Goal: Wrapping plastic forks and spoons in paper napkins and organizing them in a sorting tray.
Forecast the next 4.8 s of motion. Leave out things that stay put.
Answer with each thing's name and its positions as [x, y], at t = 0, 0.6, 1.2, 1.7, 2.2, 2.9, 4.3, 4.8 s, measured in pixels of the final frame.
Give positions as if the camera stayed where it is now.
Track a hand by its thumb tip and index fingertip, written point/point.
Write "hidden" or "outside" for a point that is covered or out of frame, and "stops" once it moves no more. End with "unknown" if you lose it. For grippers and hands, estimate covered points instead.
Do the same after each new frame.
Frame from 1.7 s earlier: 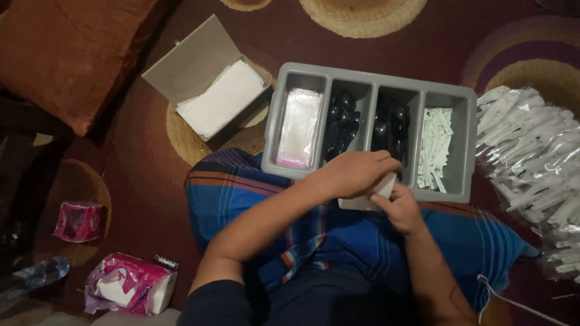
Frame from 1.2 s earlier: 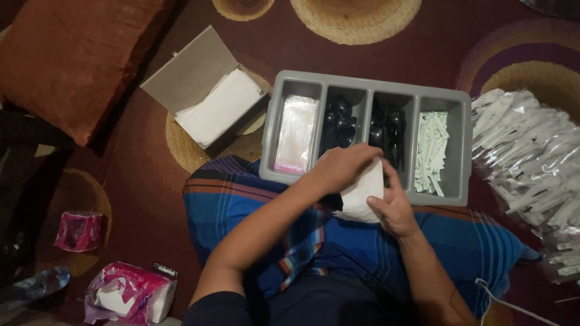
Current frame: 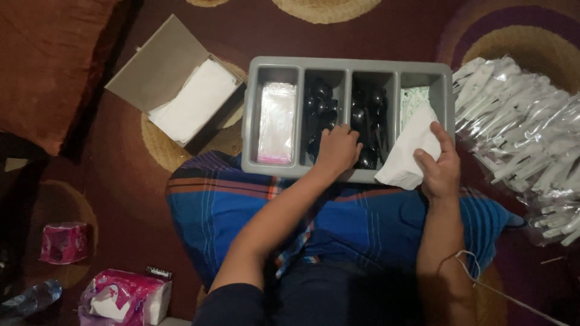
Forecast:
white paper napkin: [410, 149] [410, 150] [412, 147] [410, 146] [407, 146] [406, 146] [403, 144] [410, 135]
left hand: [359, 144]/[355, 138] [377, 140]/[373, 141] [375, 133]/[373, 132] [358, 130]/[356, 128] [357, 127]/[353, 124] [361, 130]/[358, 133] [359, 113]/[357, 116] [388, 161]/[390, 152]

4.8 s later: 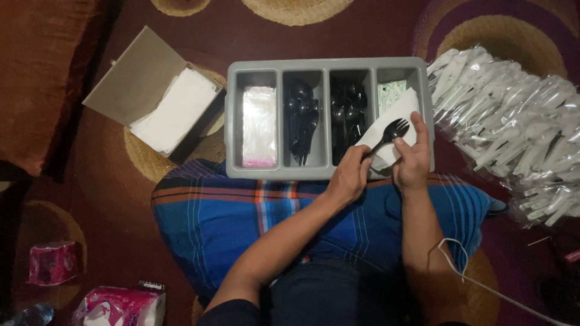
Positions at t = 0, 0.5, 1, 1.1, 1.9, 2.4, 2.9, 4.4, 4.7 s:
white paper napkin: [390, 131] [387, 133] [376, 134] [375, 135] [372, 142] [373, 142] [372, 146] [361, 140] [358, 138]
black plastic fork: [385, 139] [386, 140] [378, 146] [374, 148] [371, 150] [371, 154] [371, 155] [360, 152] [359, 150]
left hand: [369, 159]/[371, 150] [375, 164]/[372, 156] [376, 159]/[361, 133] [377, 162]/[366, 140] [366, 171]/[358, 157] [364, 175]/[357, 158] [362, 177]/[357, 160] [361, 163]/[352, 148] [361, 161]/[350, 145]
right hand: [398, 140]/[420, 115] [388, 141]/[412, 116] [376, 147]/[397, 120] [376, 149]/[394, 121] [371, 149]/[390, 122] [375, 147]/[393, 118] [384, 146]/[396, 120] [364, 150]/[364, 137] [369, 145]/[379, 126]

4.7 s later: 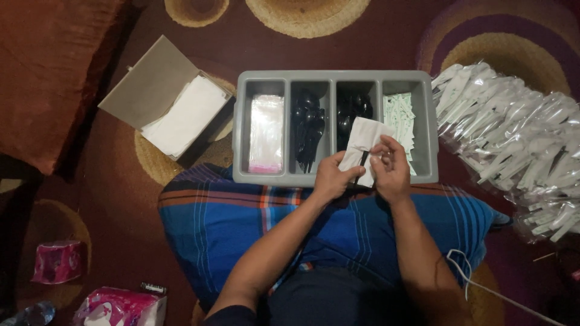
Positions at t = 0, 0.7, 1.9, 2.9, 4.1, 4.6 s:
white paper napkin: [363, 149] [363, 146] [364, 162] [363, 163] [364, 167] [359, 174]
black plastic fork: [363, 160] [360, 157] [360, 175] [357, 177] [358, 182] [354, 184]
left hand: [366, 171]/[355, 156] [365, 167]/[355, 156] [357, 145]/[355, 140] [357, 149]/[350, 138] [361, 154]/[357, 149] [359, 157]/[354, 152]
right hand: [374, 156]/[383, 138] [398, 153]/[399, 143] [358, 161]/[367, 170] [356, 163]/[364, 170] [396, 143]/[374, 145] [370, 157]/[366, 156]

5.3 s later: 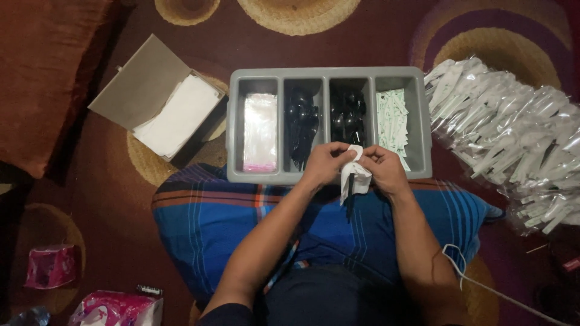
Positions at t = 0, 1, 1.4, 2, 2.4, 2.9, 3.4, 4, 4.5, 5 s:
left hand: [355, 154]/[350, 151] [352, 151]/[352, 149] [354, 152]/[353, 151] [352, 153]/[352, 152] [354, 152]/[350, 149] [324, 82]/[313, 61] [475, 50]/[470, 11] [337, 155]/[330, 145] [349, 136]/[340, 124] [424, 132]/[423, 81]

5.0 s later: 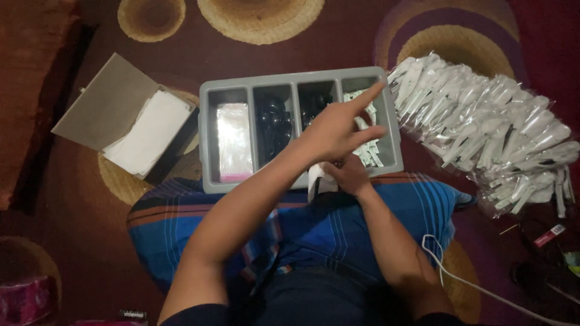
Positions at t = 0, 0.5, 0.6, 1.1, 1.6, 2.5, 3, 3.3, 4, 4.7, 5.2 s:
white paper napkin: [319, 179] [319, 187] [320, 176] [320, 175] [324, 172] [336, 162] [337, 162] [336, 160] [337, 154] [335, 156] [337, 161]
left hand: [383, 133]/[379, 84] [358, 141]/[360, 85] [329, 141]/[328, 118] [318, 162]/[315, 156] [319, 162]/[315, 155] [324, 179]/[327, 171] [331, 182]/[331, 178] [327, 179]/[327, 174] [319, 170]/[320, 167] [312, 164]/[314, 167] [318, 171]/[319, 162]
right hand: [324, 166]/[327, 163] [323, 165]/[327, 160] [323, 165]/[328, 160] [322, 164]/[325, 159] [327, 160]/[331, 155] [340, 148]/[346, 148] [344, 147]/[348, 148] [345, 145]/[347, 145] [349, 145]/[349, 144] stops

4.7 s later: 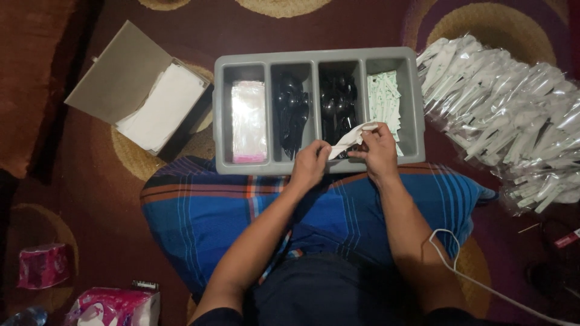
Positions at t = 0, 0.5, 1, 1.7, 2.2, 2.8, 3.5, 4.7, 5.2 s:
left hand: [327, 147]/[329, 150] [334, 155]/[334, 145] [342, 161]/[334, 143] [348, 164]/[336, 157] [341, 159]/[338, 159] [333, 151]/[335, 152] [342, 159]/[343, 157] [336, 157]/[337, 158] [335, 157]/[335, 153]

